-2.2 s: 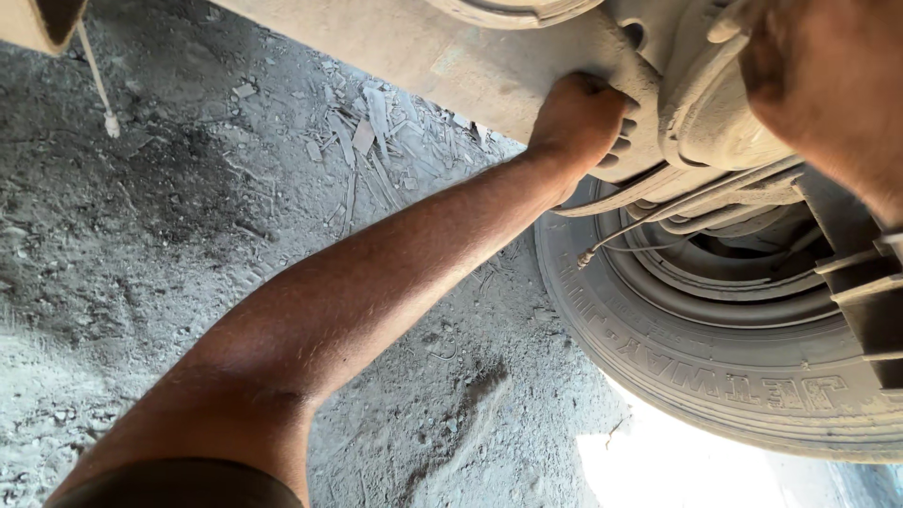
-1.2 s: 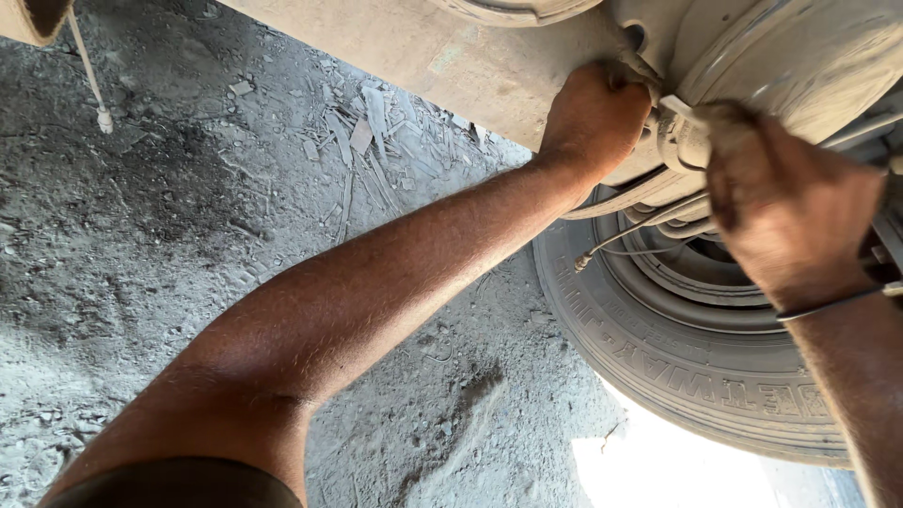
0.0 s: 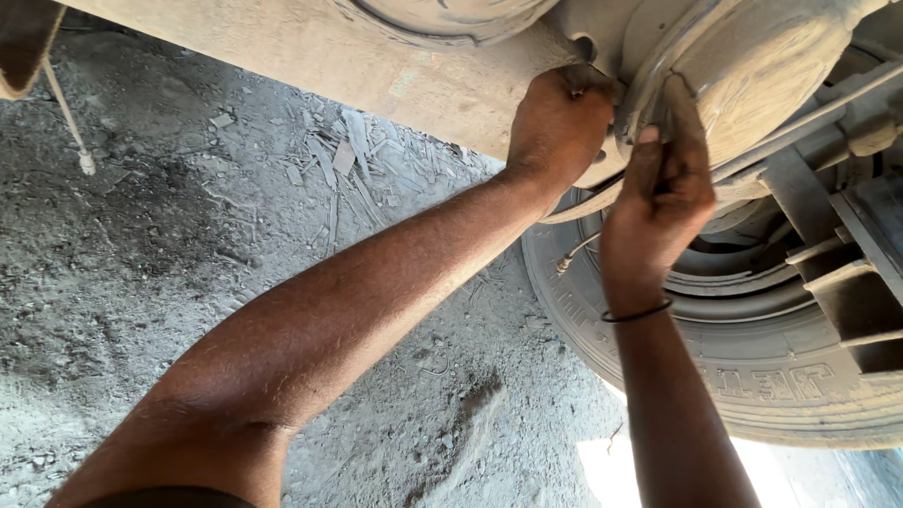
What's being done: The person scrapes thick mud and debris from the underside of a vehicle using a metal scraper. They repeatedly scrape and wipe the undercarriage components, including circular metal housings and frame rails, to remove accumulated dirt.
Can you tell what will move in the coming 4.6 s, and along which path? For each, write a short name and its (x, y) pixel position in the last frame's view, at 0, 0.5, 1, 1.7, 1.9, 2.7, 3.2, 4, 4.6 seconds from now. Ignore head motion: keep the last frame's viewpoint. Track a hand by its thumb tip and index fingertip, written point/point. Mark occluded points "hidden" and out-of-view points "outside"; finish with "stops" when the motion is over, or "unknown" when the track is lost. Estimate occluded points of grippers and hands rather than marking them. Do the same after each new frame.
flat metal scraper blade: (653, 124) (656, 120) (761, 2) hidden hidden outside outside (839, 126) (678, 187)
left hand: (603, 98)/(624, 102) (621, 93)/(618, 101) (629, 99)/(624, 93) (594, 91)/(586, 55) (592, 90)/(585, 60) (611, 94)/(611, 94) (609, 97)/(614, 93) (660, 91)/(650, 84) (719, 125)/(670, 62)
right hand: (643, 140)/(668, 103) (666, 114)/(679, 76) (771, 42)/(783, 31) (692, 19)/(714, 20) (706, 26)/(731, 26) (836, 2)/(831, 18) (853, 15)/(845, 17) (836, 145)/(856, 105) (667, 202)/(697, 179)

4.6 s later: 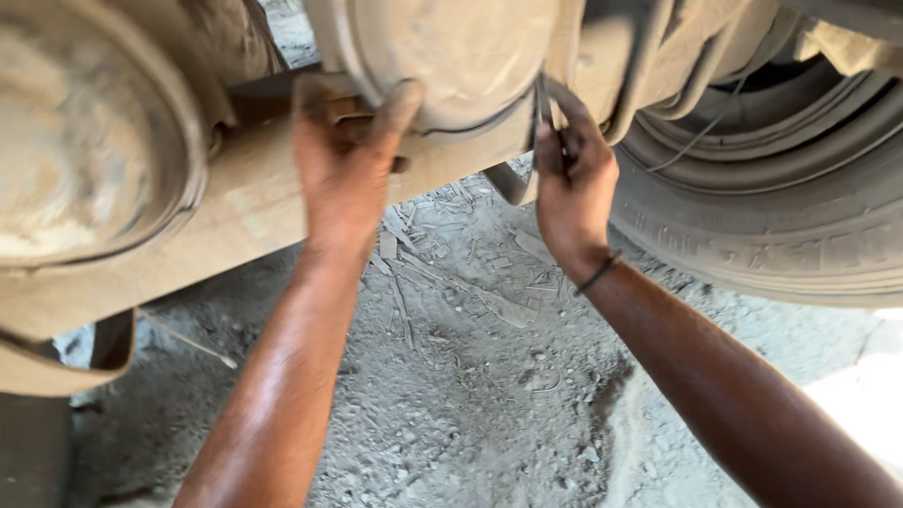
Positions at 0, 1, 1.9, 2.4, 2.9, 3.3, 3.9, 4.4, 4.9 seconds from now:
flat metal scraper blade: (543, 110) (544, 198) (546, 120) (517, 154) (461, 172) (455, 174) (486, 145) (493, 136) (471, 101)
left hand: (414, 93)/(362, 76) (439, 94)/(393, 69) (449, 93)/(410, 71) (464, 103)/(431, 86) (466, 106)/(433, 94) (468, 106)/(435, 100) (474, 94)/(438, 107) (422, 83)/(397, 65) (422, 88)/(363, 63)
right hand: (545, 130)/(556, 88) (530, 164)/(506, 130) (538, 140)/(525, 143) (510, 155)/(494, 157) (471, 178)/(458, 172) (464, 186)/(447, 178) (495, 149)/(487, 168) (495, 134)/(507, 137) (487, 101)/(485, 100)

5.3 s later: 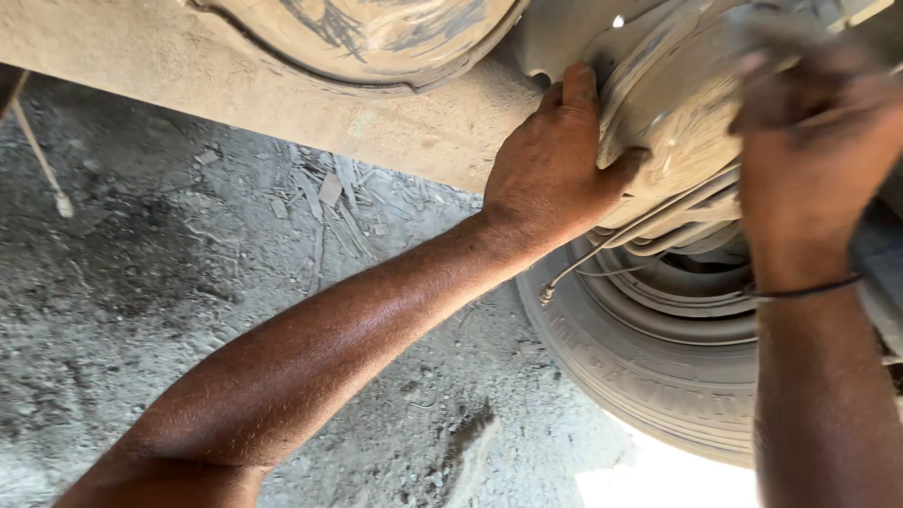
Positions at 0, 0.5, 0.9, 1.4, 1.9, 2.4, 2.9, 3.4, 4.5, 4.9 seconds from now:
flat metal scraper blade: (748, 40) (650, 121) (673, 100) (716, 61) (700, 90) (716, 58) (744, 48) (634, 134) (709, 85) (690, 103)
left hand: (638, 159)/(580, 74) (623, 168)/(572, 92) (631, 170)/(569, 100) (632, 170)/(571, 105) (630, 165)/(570, 106) (632, 158)/(568, 103) (634, 157)/(568, 98) (630, 162)/(565, 99) (631, 164)/(566, 105) (614, 169)/(568, 107)
right hand: (744, 97)/(739, 69) (681, 107)/(681, 100) (706, 108)/(708, 104) (714, 83)/(702, 78) (715, 83)/(716, 73) (718, 83)/(710, 61) (744, 92)/(735, 72) (669, 115)/(654, 103) (700, 104)/(694, 85) (652, 120)/(633, 120)

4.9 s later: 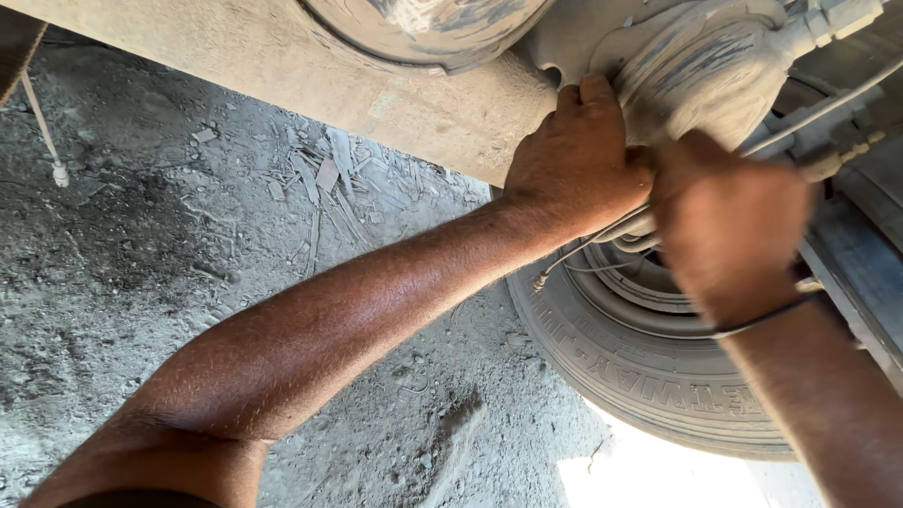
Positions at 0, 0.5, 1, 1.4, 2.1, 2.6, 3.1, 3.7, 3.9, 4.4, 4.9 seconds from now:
flat metal scraper blade: (714, 103) (690, 121) (739, 99) (714, 108) (754, 121) (806, 127) hidden hidden hidden (788, 117) (770, 122)
left hand: (630, 163)/(589, 97) (618, 143)/(586, 89) (636, 151)/(587, 94) (637, 152)/(588, 88) (645, 139)/(602, 83) (679, 105)/(700, 28) (784, 1)/outside outside outside outside outside
right hand: (678, 117)/(658, 116) (694, 125)/(693, 129) (734, 122)/(745, 98) (743, 107)/(755, 79) (744, 133)/(772, 95) (790, 141)/(815, 114) (789, 138)/(820, 95) (762, 154)/(795, 113) (754, 149)/(784, 117) (749, 155)/(783, 120) (737, 156)/(778, 115)

